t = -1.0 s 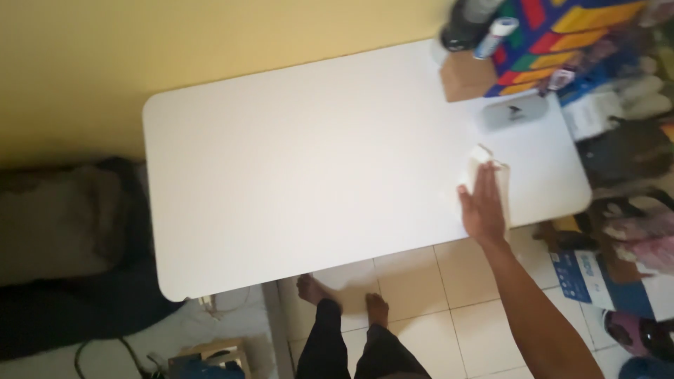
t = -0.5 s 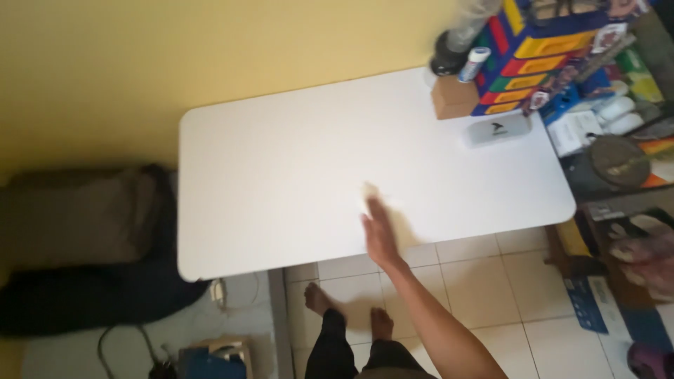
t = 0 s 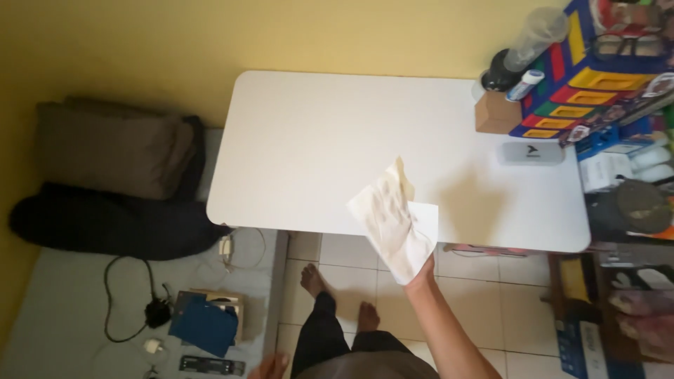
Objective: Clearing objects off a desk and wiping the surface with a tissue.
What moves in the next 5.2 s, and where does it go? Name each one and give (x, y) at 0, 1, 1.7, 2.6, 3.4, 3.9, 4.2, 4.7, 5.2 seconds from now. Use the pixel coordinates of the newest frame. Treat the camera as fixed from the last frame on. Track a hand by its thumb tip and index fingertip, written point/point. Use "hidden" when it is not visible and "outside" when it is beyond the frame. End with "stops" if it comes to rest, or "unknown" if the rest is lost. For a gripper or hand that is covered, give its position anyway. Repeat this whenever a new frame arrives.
white tissue: (395, 223) (311, 262) (333, 294) (534, 367) outside outside outside outside outside
right hand: (415, 217)/(392, 203) (322, 312)/(315, 270) (343, 315)/(346, 293) outside/(529, 354) outside outside outside outside outside

